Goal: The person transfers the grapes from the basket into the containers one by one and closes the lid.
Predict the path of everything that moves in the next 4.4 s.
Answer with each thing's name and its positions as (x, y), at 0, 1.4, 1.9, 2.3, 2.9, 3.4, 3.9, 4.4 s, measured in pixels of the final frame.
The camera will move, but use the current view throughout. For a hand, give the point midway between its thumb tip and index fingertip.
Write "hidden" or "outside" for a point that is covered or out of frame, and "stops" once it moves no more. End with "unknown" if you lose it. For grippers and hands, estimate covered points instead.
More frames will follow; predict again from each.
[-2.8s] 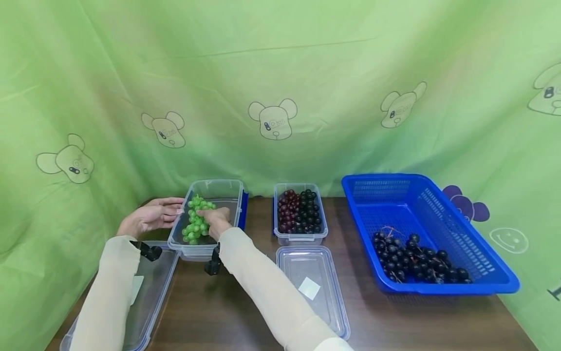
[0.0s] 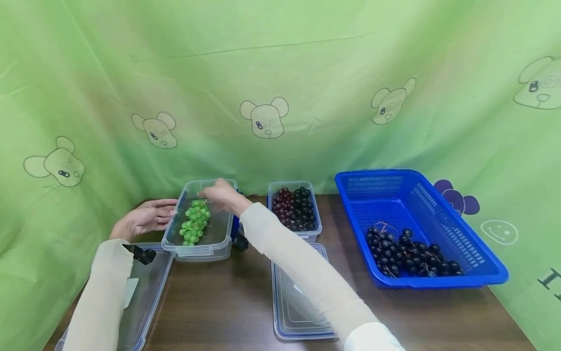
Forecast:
black grape bunch: (425, 257) (425, 257) (425, 257) (425, 258) (424, 257) (427, 255) (438, 247) (430, 227)
right hand: (222, 190) (379, 218) (424, 238) (434, 257) (433, 254) (437, 249) (445, 239) (442, 219)

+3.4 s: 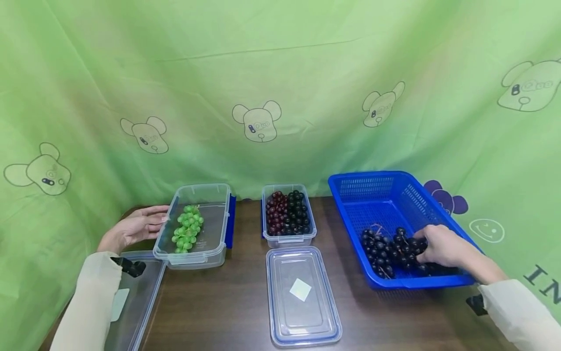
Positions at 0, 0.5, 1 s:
black grape bunch: (419, 254) (429, 247) (421, 228)
right hand: (429, 249) (435, 239) (432, 219)

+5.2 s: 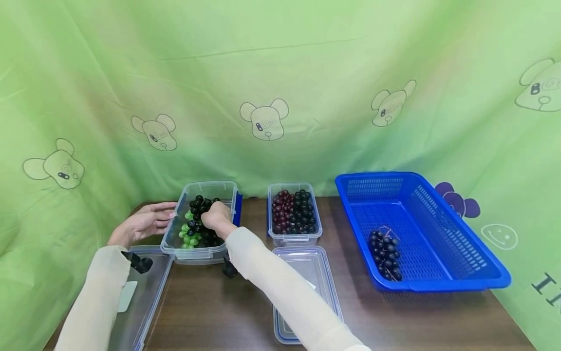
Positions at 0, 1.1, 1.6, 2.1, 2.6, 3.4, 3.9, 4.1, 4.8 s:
black grape bunch: (205, 219) (218, 217) stops
right hand: (223, 216) (247, 175) (289, 179) (354, 199) (387, 228) (399, 247) (396, 250) (395, 252) (404, 248)

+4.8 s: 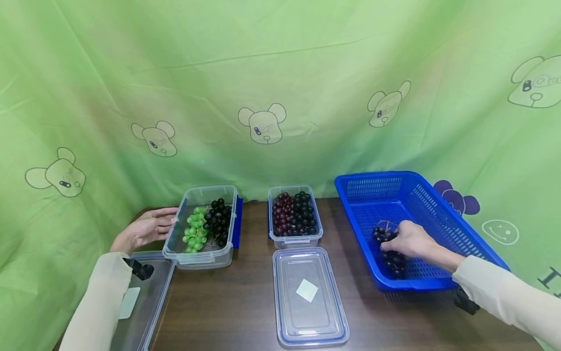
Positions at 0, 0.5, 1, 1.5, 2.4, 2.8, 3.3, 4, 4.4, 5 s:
dark purple grape bunch: (389, 251) (396, 242) (390, 235) (371, 216) (291, 204) (257, 203) (213, 214) (197, 229) (196, 242) (194, 243)
right hand: (404, 247) (409, 235) (403, 223) (384, 202) (300, 191) (267, 191) (222, 200) (202, 223) (204, 241) (205, 244)

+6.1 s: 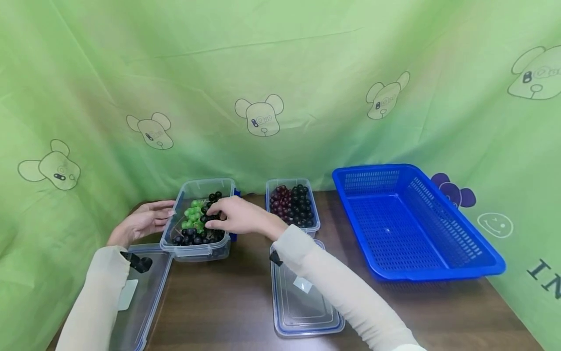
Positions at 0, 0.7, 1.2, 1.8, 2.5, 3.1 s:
left hand: (191, 208) (195, 202) (262, 256) (289, 277) (290, 279) (291, 281)
right hand: (221, 221) (283, 228) (322, 246) (346, 272) (347, 273) (350, 279)

